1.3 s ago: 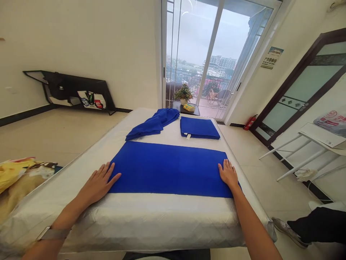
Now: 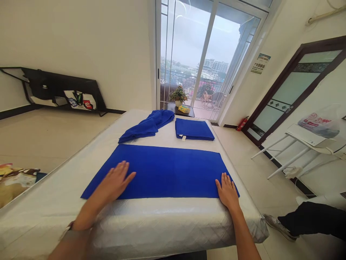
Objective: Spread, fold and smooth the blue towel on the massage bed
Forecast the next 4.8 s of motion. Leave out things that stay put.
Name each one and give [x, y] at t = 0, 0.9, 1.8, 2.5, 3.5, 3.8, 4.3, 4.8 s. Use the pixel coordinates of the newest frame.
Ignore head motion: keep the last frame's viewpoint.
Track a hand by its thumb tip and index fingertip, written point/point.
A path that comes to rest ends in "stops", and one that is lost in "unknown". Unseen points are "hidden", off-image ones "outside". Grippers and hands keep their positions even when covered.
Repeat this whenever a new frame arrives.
left hand: [133, 177]/[131, 165] [114, 185]/[111, 171] [116, 185]/[112, 171] [157, 174]/[155, 162] [123, 164]/[115, 155] [122, 164]/[115, 155] [123, 164]/[116, 155] [137, 158]/[128, 151]
right hand: [216, 181]/[223, 174] [217, 181]/[223, 174] [187, 171]/[194, 163] [217, 172]/[224, 167] [215, 171]/[222, 166] [176, 164]/[180, 156] [193, 162]/[198, 156] [212, 163]/[218, 159]

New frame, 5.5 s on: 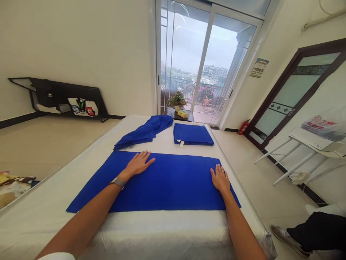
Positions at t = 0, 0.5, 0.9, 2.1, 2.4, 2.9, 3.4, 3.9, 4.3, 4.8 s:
left hand: [153, 160]/[150, 152] [133, 157]/[129, 151] [132, 157]/[129, 150] [136, 154]/[129, 149] [177, 162]/[175, 155] [139, 157]/[136, 150] [130, 155]/[126, 150] [129, 156]/[126, 150] [129, 156]/[126, 150] [152, 155]/[147, 149]
right hand: [211, 170]/[217, 165] [213, 169]/[219, 165] [171, 160]/[175, 155] [211, 162]/[215, 158] [211, 162]/[215, 158] [211, 162]/[216, 158] [209, 160]/[213, 156] [172, 162]/[176, 156] [210, 161]/[215, 158] [210, 161]/[214, 158]

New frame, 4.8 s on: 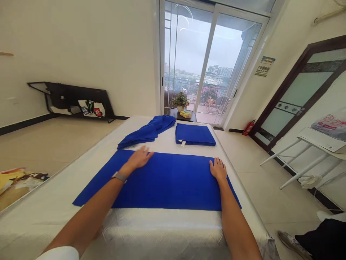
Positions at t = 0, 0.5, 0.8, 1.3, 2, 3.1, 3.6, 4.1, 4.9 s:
left hand: [153, 154]/[149, 149] [163, 159]/[160, 153] [131, 154]/[126, 148] [132, 153]/[126, 148] [132, 154]/[126, 149] [146, 169]/[143, 158] [122, 162]/[115, 155] [122, 162]/[115, 155] [128, 161]/[121, 152]
right hand: [211, 161]/[216, 158] [211, 161]/[216, 158] [211, 161]/[216, 158] [198, 158]/[203, 154] [207, 163]/[211, 158] [212, 162]/[217, 159] [213, 163]/[218, 159] [163, 168]/[172, 160] unknown

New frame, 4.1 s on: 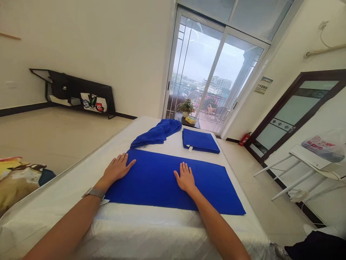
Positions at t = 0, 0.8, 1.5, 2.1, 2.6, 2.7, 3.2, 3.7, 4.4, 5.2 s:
left hand: [135, 162]/[127, 154] [141, 161]/[134, 152] [154, 178]/[150, 166] [123, 179]/[123, 168] [118, 182]/[125, 174] [117, 181]/[123, 174] [174, 190]/[175, 176] [133, 191]/[137, 179] [115, 192]/[123, 184] unknown

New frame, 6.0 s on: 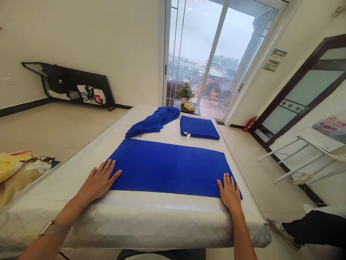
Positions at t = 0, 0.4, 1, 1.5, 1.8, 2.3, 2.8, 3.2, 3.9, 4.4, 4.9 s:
left hand: [118, 175]/[119, 164] [118, 177]/[119, 166] [117, 178]/[120, 167] [162, 167]/[159, 156] [179, 168]/[176, 156] [132, 152]/[123, 145] [133, 152]/[124, 146] [132, 153]/[124, 146] [179, 153]/[176, 146] [150, 146]/[149, 140] [137, 143]/[135, 138]

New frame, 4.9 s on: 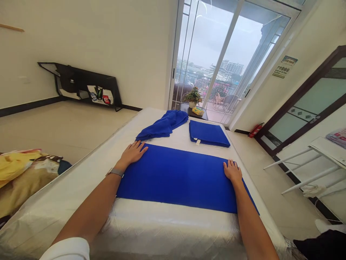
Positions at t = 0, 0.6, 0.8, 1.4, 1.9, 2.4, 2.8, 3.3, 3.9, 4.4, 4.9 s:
right hand: [225, 163]/[230, 160] [194, 159]/[198, 153] [221, 163]/[225, 159] unknown

